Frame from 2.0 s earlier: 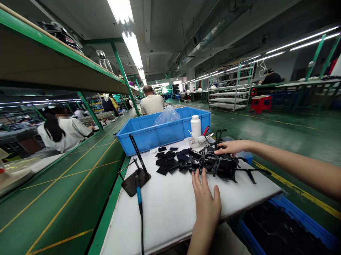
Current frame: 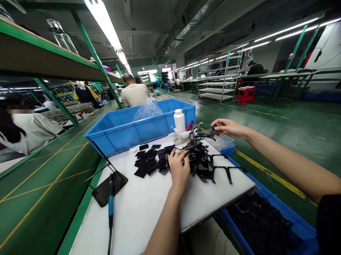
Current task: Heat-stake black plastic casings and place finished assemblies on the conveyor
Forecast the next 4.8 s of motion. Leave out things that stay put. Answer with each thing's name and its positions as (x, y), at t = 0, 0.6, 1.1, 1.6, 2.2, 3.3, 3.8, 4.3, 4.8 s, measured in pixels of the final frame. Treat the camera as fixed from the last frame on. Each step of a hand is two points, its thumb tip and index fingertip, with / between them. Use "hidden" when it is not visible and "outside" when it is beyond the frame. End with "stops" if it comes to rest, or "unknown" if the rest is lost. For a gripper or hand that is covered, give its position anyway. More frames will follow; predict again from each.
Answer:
black branched strap piece: (201, 137) (206, 140) (205, 150) (202, 150) (197, 151) (200, 152) (198, 147) (193, 148) (198, 147)
left hand: (185, 156)/(189, 152) (182, 160)/(191, 155) (185, 162)/(193, 154) (194, 159)/(195, 152) (189, 157)/(187, 151) (182, 155)/(177, 148) (187, 156)/(184, 149) (183, 151)/(181, 144) (188, 152)/(185, 146)
right hand: (214, 129)/(212, 126) (219, 128)/(217, 126) (213, 148)/(212, 146) (212, 148)/(209, 144) (195, 158)/(191, 157) (208, 156)/(203, 155) (205, 147)/(197, 139) (206, 153)/(195, 145) (214, 147)/(200, 139)

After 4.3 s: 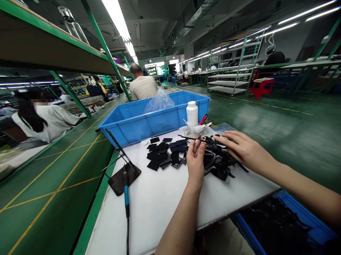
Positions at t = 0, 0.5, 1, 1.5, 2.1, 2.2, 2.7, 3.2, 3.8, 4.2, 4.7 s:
black branched strap piece: (212, 142) (219, 140) (217, 142) (218, 142) (219, 144) (217, 144) (215, 147) stops
left hand: (202, 143)/(198, 137) (207, 145)/(202, 139) (201, 142)/(198, 142) (194, 141)/(194, 141) (206, 143)/(203, 141) (211, 145)/(205, 142) (212, 146)/(205, 143) (212, 147)/(205, 142) stops
right hand: (227, 147)/(214, 138) (237, 141)/(223, 131) (231, 149)/(234, 128) (233, 144)/(227, 129) (230, 146)/(224, 134) (227, 150)/(220, 137) (224, 155)/(215, 143) stops

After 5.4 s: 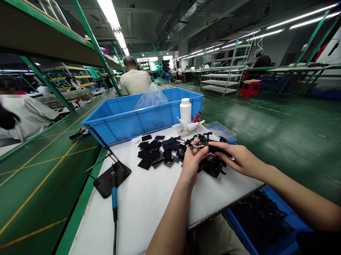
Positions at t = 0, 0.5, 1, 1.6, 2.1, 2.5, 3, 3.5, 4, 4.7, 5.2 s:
left hand: (209, 147)/(199, 141) (209, 148)/(199, 140) (208, 147)/(199, 141) (207, 147)/(199, 140) (208, 147)/(200, 141) (208, 147)/(200, 141) (208, 148)/(200, 141) (208, 147)/(200, 141) (208, 147)/(200, 141) (205, 147)/(201, 142) (195, 144)/(195, 144)

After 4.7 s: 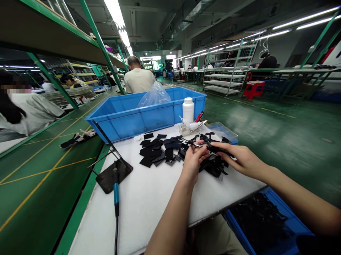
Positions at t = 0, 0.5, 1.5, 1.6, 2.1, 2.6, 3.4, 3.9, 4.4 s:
left hand: (208, 146)/(203, 142) (197, 143)/(197, 143) (200, 143)/(199, 147) (201, 142)/(199, 147) (200, 143)/(199, 147) (199, 144)/(198, 147) (194, 145)/(192, 143) (189, 148)/(186, 143) (190, 148)/(186, 144)
right hand: (221, 155)/(211, 145) (225, 152)/(217, 141) (229, 146)/(224, 137) (229, 146)/(224, 138) (229, 147)/(224, 137) (228, 147)/(223, 139) (227, 145)/(223, 138) (227, 144)/(224, 139) (226, 146)/(224, 141)

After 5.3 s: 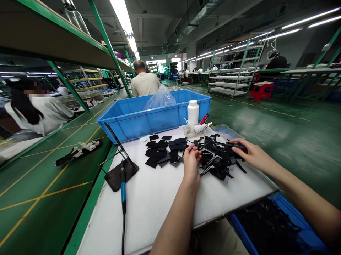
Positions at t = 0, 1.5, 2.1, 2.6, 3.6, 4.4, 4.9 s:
right hand: (232, 148)/(229, 144) (242, 147)/(239, 147) (242, 149)/(238, 149) (246, 148)/(242, 149) stops

